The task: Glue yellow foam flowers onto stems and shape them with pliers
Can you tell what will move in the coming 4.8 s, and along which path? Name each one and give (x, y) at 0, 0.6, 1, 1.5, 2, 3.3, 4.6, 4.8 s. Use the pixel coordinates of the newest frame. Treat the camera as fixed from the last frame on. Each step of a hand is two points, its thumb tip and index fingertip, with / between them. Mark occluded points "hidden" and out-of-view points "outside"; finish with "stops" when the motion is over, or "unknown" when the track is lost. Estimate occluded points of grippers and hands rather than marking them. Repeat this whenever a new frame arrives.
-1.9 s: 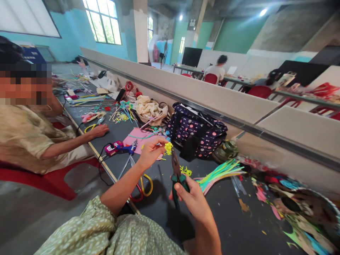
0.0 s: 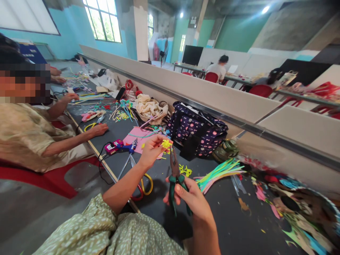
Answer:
green-handled pliers: (176, 178) (177, 177) (177, 176) (179, 176) (179, 177) (178, 179) (182, 175) (183, 174)
right hand: (176, 184)/(168, 180) (175, 182)/(170, 180) (175, 181)/(174, 183) (176, 181)/(176, 180) (176, 181)/(176, 183) (178, 185)/(169, 181) (179, 180)/(178, 182) (181, 178)/(180, 181)

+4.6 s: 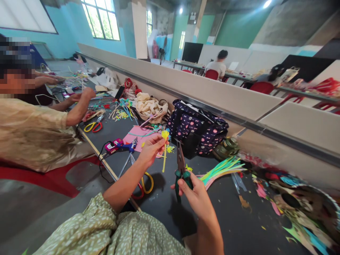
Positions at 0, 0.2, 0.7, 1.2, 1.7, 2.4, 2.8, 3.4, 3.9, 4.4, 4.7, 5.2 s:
green-handled pliers: (182, 174) (183, 172) (183, 171) (193, 165) (195, 161) (192, 163) (193, 164) (193, 163) (193, 164) (195, 163) (191, 162) (191, 162)
yellow flower on a stem: (165, 141) (165, 141) (167, 143) (184, 131) (186, 133) (189, 135) stops
left hand: (167, 140)/(166, 141) (167, 140)/(167, 141) (169, 141)/(168, 143) (185, 130)/(182, 132) (189, 134)/(188, 133) (190, 137)/(188, 137) (191, 138)/(190, 139) (189, 138)/(188, 139) (188, 139)/(188, 139) (188, 136)/(187, 136) (189, 137)/(188, 136) (189, 138)/(188, 138)
right hand: (179, 178)/(178, 180) (181, 177)/(180, 180) (180, 175)/(180, 176) (190, 166)/(187, 167) (192, 162)/(189, 166) (191, 164)/(184, 164) (192, 166)/(186, 165) (191, 165)/(185, 165) (189, 164)/(187, 167) (192, 164)/(187, 166) (190, 164)/(184, 164) (190, 164)/(184, 164)

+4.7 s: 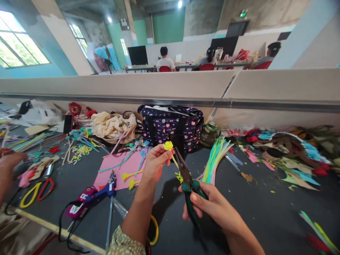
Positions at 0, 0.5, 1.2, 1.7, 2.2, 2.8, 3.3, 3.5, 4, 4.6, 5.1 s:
left hand: (172, 152)/(170, 150) (173, 153)/(171, 152) (172, 152)/(171, 152) (170, 150)/(168, 150) (173, 151)/(170, 151) (173, 152)/(171, 151) (173, 152)/(174, 154) (173, 152)/(174, 155) (173, 152)/(171, 150) stops
right hand: (190, 194)/(182, 191) (190, 192)/(183, 191) (186, 187)/(186, 190) (189, 190)/(188, 194) (188, 189)/(189, 192) (187, 186)/(189, 192) (188, 189)/(190, 192) (189, 189)/(190, 192) (192, 192)/(190, 192) (192, 192)/(187, 190) (189, 195)/(183, 193)

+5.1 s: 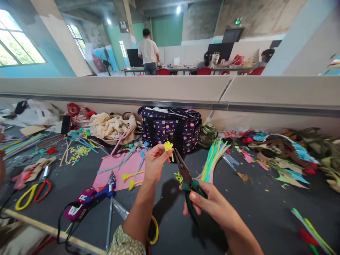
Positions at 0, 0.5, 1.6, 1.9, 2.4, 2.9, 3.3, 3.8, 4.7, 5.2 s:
green-handled pliers: (190, 185) (189, 185) (191, 184) (191, 183) (190, 184) (190, 183) (190, 183) (191, 182) (196, 181) (201, 181)
right hand: (190, 192)/(183, 191) (190, 192)/(182, 189) (191, 192)/(186, 191) (193, 190)/(184, 188) (190, 190)/(183, 189) (189, 189)/(189, 193) (191, 190)/(186, 189) (191, 190)/(188, 191) (196, 187)/(186, 181) (200, 187)/(191, 182)

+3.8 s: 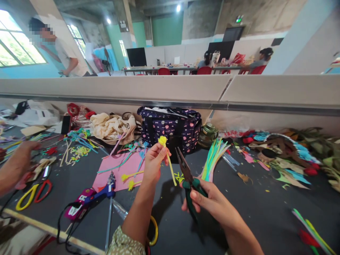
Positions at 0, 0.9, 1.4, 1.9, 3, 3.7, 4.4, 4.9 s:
green-handled pliers: (190, 183) (195, 183) (200, 182) (208, 181) (223, 186) (231, 187) (221, 187) (211, 184)
yellow flower on a stem: (164, 147) (168, 147) (168, 146) (151, 142) (166, 181) (173, 191) stops
yellow flower on a stem: (133, 185) (133, 185) (133, 185) (133, 185) (133, 185) (133, 185) (145, 189) (162, 173)
left hand: (167, 149)/(164, 152) (171, 149)/(170, 152) (170, 149)/(169, 149) (151, 146)/(151, 146) (168, 178)/(166, 181) (174, 186)/(173, 189) (144, 183)/(144, 184) (160, 167)/(160, 167)
right hand: (190, 191)/(187, 192) (195, 188)/(185, 182) (199, 189)/(190, 184) (204, 189)/(199, 192) (219, 197)/(209, 186) (227, 198)/(217, 189) (217, 196)/(212, 194) (209, 193)/(208, 198)

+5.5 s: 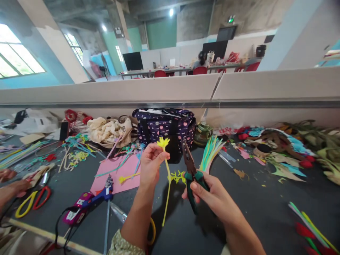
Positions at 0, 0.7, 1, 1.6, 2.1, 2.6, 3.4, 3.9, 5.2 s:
green-handled pliers: (193, 176) (188, 177) (189, 178) (182, 184) (183, 185) (183, 185) (183, 183) stops
yellow flower on a stem: (164, 148) (152, 145) (153, 147) (149, 147) stops
right hand: (190, 182)/(189, 187) (185, 183)/(181, 181) (186, 184)/(184, 186) (181, 192)/(177, 191) (184, 193)/(176, 191) (184, 193)/(177, 190) (184, 190)/(178, 191) (182, 189)/(183, 193) (184, 189)/(179, 189)

